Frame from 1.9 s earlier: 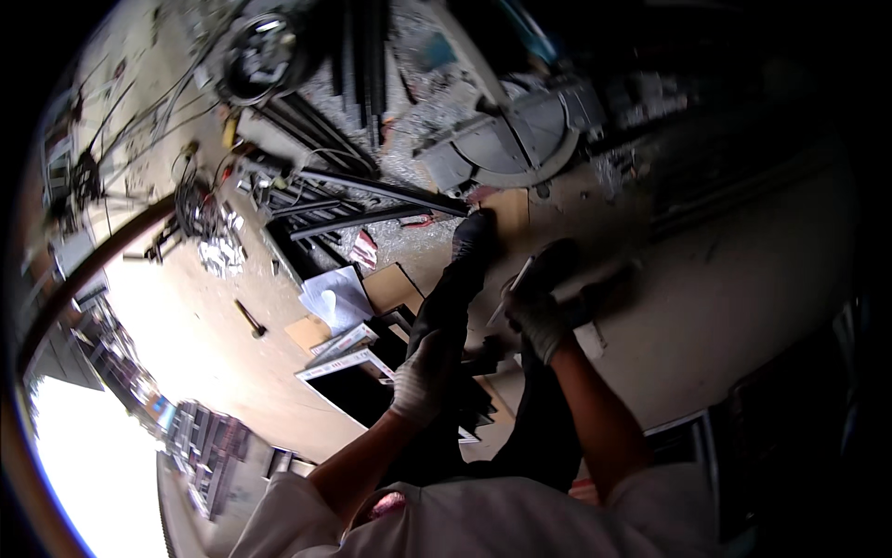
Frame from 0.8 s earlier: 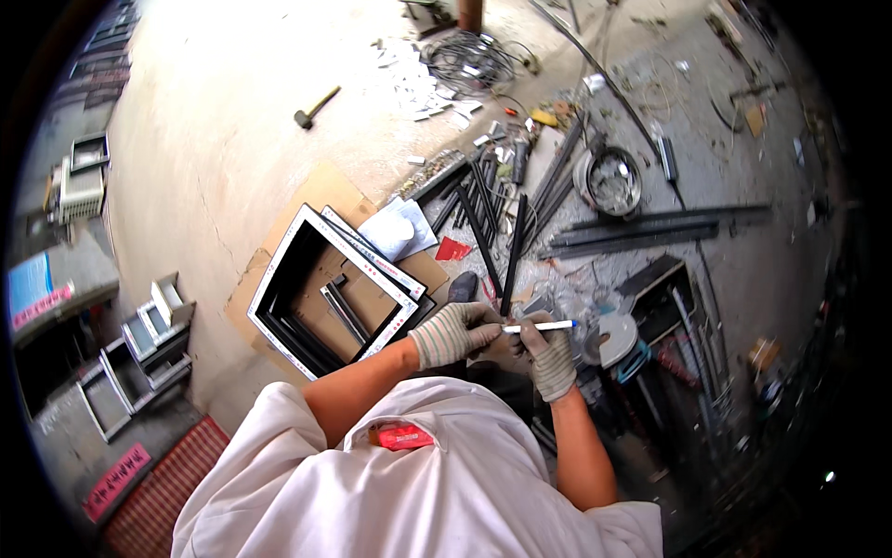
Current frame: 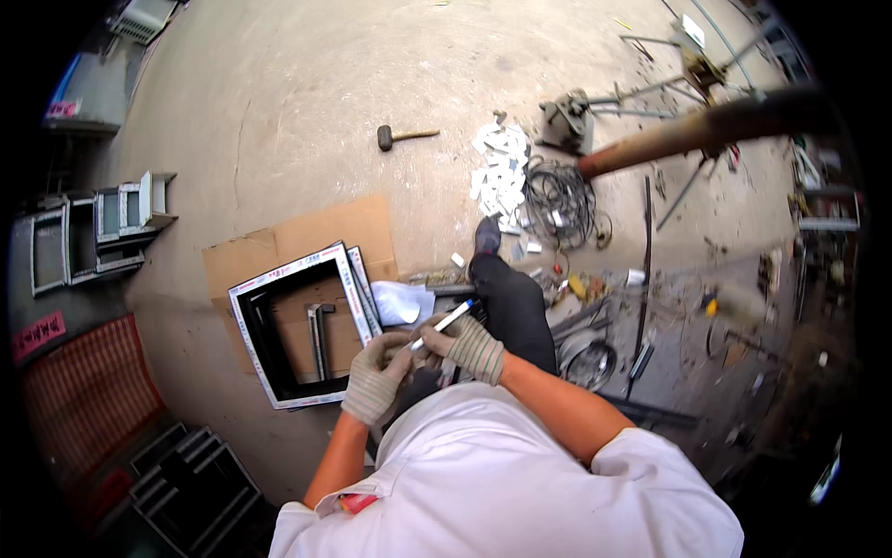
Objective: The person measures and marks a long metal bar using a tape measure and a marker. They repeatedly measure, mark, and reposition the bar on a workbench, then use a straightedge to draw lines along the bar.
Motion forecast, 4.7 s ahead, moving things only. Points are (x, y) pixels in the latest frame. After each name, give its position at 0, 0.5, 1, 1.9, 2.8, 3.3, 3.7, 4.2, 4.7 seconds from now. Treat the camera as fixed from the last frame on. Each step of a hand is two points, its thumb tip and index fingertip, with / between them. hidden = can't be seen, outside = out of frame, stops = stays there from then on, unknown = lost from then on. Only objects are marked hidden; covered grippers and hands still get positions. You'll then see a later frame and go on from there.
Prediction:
white marker with blue end: (445, 322) (564, 163) (578, 81) outside (695, 21) (721, 31) (758, 56) (765, 69) (762, 78)
clear marker cap: (417, 345) (535, 178) (548, 85) outside hidden hidden hidden hidden hidden
left hand: (409, 353)/(410, 344) (450, 214)/(446, 222) (448, 108)/(446, 120) unknown
right hand: (423, 333)/(417, 341) (550, 156)/(542, 173) (568, 73)/(561, 84) outside (690, 16)/(686, 18) (719, 29)/(715, 29) (755, 51)/(752, 51) (763, 65)/(759, 65) (758, 75)/(754, 74)

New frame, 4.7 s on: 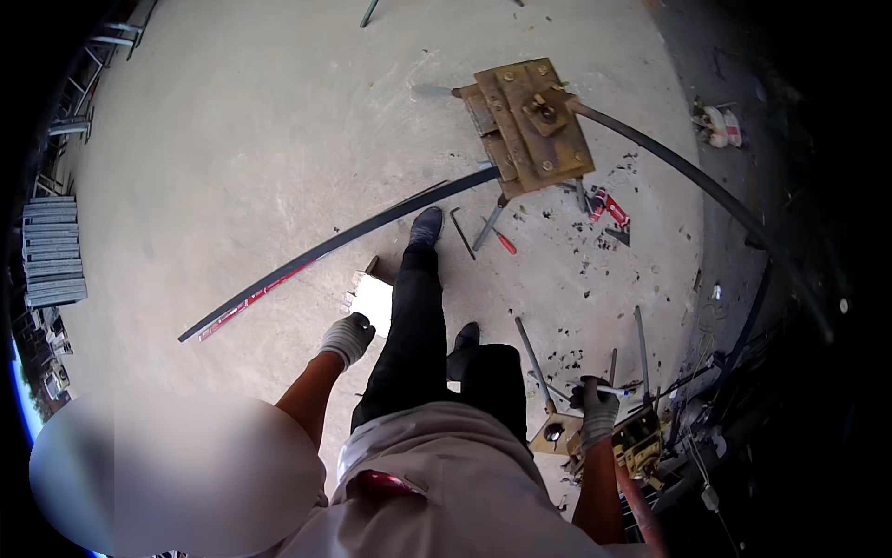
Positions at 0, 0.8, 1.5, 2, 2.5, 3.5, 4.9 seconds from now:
white marker with blue end: (605, 389) (516, 261) (524, 249) (512, 243) (506, 253) (512, 232) hidden
clear marker cap: hidden (494, 261) (502, 238) (487, 227) (487, 234) (482, 212) hidden
long dark gray metal bar: (328, 247) (328, 247) (328, 247) (328, 247) (328, 247) (328, 247) (466, 180)
small white-topped stool: (374, 300) (418, 299) (427, 300) stops
left hand: (370, 328)/(364, 324) (436, 233)/(439, 225) (396, 248)/(398, 247) (424, 197)/(426, 190) (484, 232)/(484, 231) (479, 206)/(474, 209) (468, 204)/(464, 200)
right hand: (589, 376)/(583, 378) (507, 258)/(504, 260) (513, 245)/(512, 240) (504, 237)/(502, 231) (507, 248)/(499, 238) (518, 230)/(508, 221) unknown

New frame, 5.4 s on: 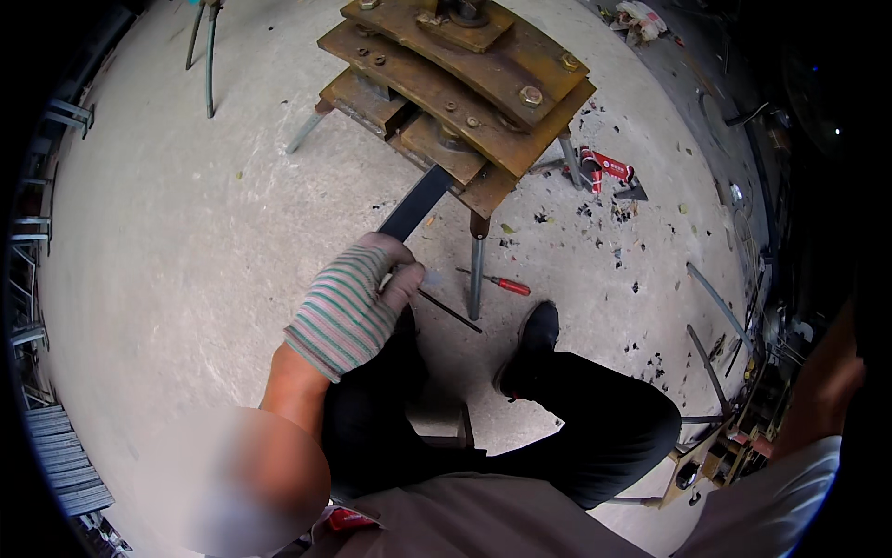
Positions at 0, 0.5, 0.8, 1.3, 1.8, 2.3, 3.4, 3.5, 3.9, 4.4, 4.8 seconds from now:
white marker with blue end: hidden (815, 304) (758, 299) (765, 316) (759, 294) (758, 297) (500, 234) (485, 230) (478, 223) stops
clear marker cap: (431, 279) (302, 299) hidden hidden hidden hidden hidden hidden hidden hidden hidden
long dark gray metal bar: (401, 223) (326, 307) (301, 333) (288, 346) (305, 329) (341, 297) stops
long steel press lever: hidden (751, 135) (707, 169) (723, 163) (705, 163) (704, 178) (663, 98) (664, 97) (679, 97) stops
left hand: (413, 273)/(406, 268) (287, 293)/(297, 297) (271, 349)/(281, 358) (266, 351)/(274, 370) (265, 317)/(274, 330) (686, 198)/(675, 167) (737, 224)/(720, 210) (737, 226)/(719, 210) (740, 222)/(735, 207) stops

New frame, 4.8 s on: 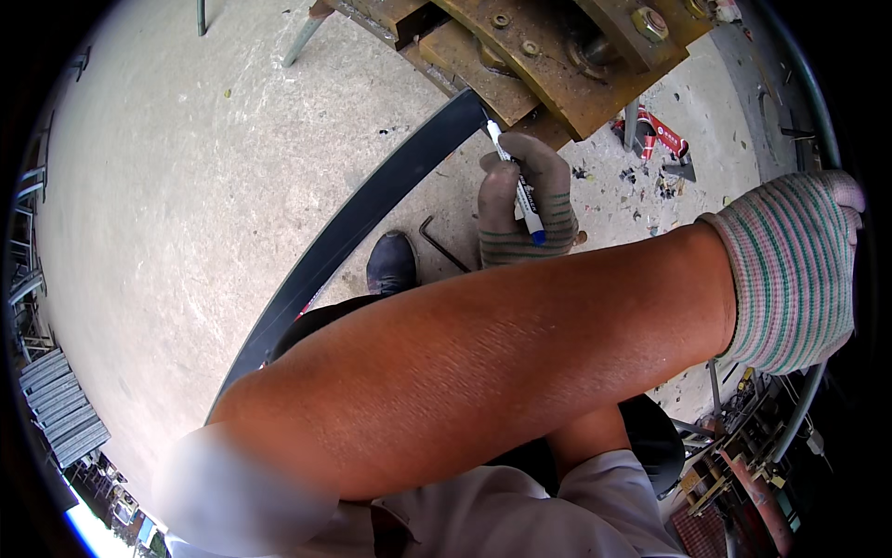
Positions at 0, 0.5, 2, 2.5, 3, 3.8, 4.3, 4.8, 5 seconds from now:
white marker with blue end: (516, 183) (518, 184) (725, 452) (756, 448) (761, 438) (734, 394) (728, 352) (662, 157) (638, 120)
clear marker cap: hidden hidden hidden (722, 430) (726, 422) (703, 417) (686, 371) (595, 149) (575, 114)
right hand: (495, 164)/(510, 139) (498, 164)/(511, 139) (742, 469)/(749, 449) (784, 472)/(778, 428) (798, 441)/(771, 409) (756, 351)/(695, 362) (725, 305)/(677, 314) (671, 293)/(626, 257) (668, 306)/(622, 270)

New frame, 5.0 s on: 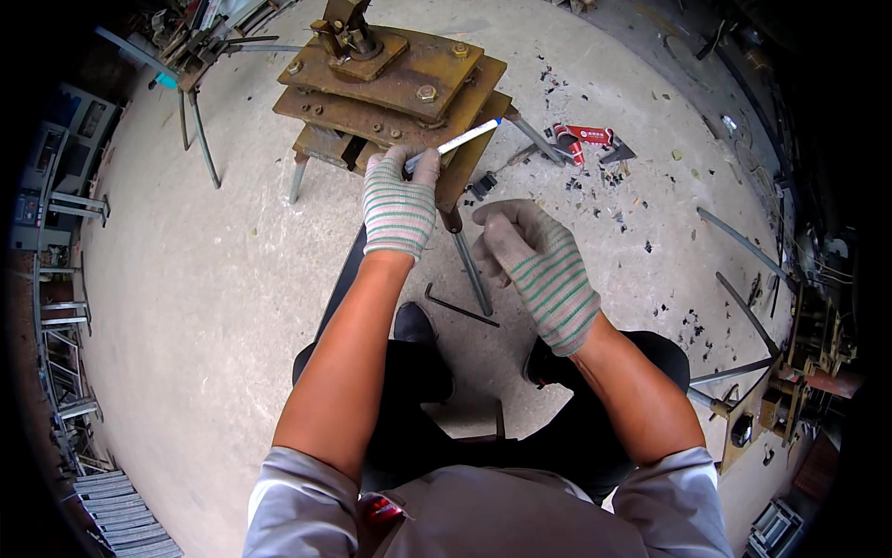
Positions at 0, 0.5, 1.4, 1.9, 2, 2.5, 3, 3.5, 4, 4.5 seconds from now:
long dark gray metal bar: (337, 293) (337, 293) (365, 261) (342, 313) (340, 313) (279, 386) (290, 417) (344, 408) (353, 405) (322, 402)
left hand: (431, 156)/(418, 156) (427, 150)/(409, 146) (400, 228)/(361, 217) (386, 240)/(368, 227) (383, 243)/(365, 231) (307, 330)/(293, 319) (318, 375)/(293, 356) (387, 386)/(350, 364) (396, 388)/(358, 359) (367, 372)/(344, 354)
right hand: (493, 214)/(477, 219) (509, 227)/(495, 228) (508, 203)/(494, 209) (501, 212)/(490, 216) (507, 214)/(496, 218) (478, 240)/(469, 240) (392, 294)/(389, 284) (421, 294)/(411, 289) (436, 298)/(423, 302) (606, 248)/(592, 226)

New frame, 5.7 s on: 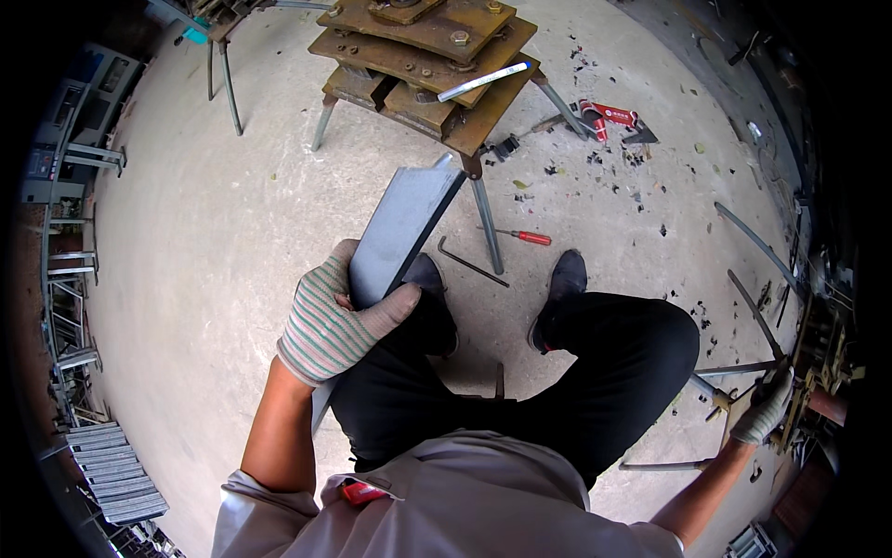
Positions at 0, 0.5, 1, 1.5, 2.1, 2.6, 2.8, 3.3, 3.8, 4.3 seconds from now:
long dark gray metal bar: (362, 307) (339, 323) (316, 337) (316, 337) (316, 337) (316, 337) (316, 337) (331, 309) stops
black tape measure with green blade: hidden (483, 342) (441, 353) (425, 359) (390, 375) (327, 386) (327, 383) (323, 381) (324, 374) (319, 372)
left hand: (418, 295)/(381, 255) (395, 323)/(336, 265) (477, 395)/(434, 304) (448, 407)/(411, 284) (420, 416)/(393, 295) (340, 403)/(339, 329) (341, 411)/(346, 333) (330, 403)/(345, 329) (327, 383)/(350, 325) (315, 380)/(349, 327)
right hand: (781, 378)/(777, 370) (532, 317)/(477, 297) (473, 342)/(441, 290) (460, 334)/(457, 284) (489, 271)/(485, 259) (480, 156)/(481, 177) (479, 161)/(480, 176) (468, 173)/(477, 181) (454, 171)/(471, 184) (457, 172)/(473, 185)

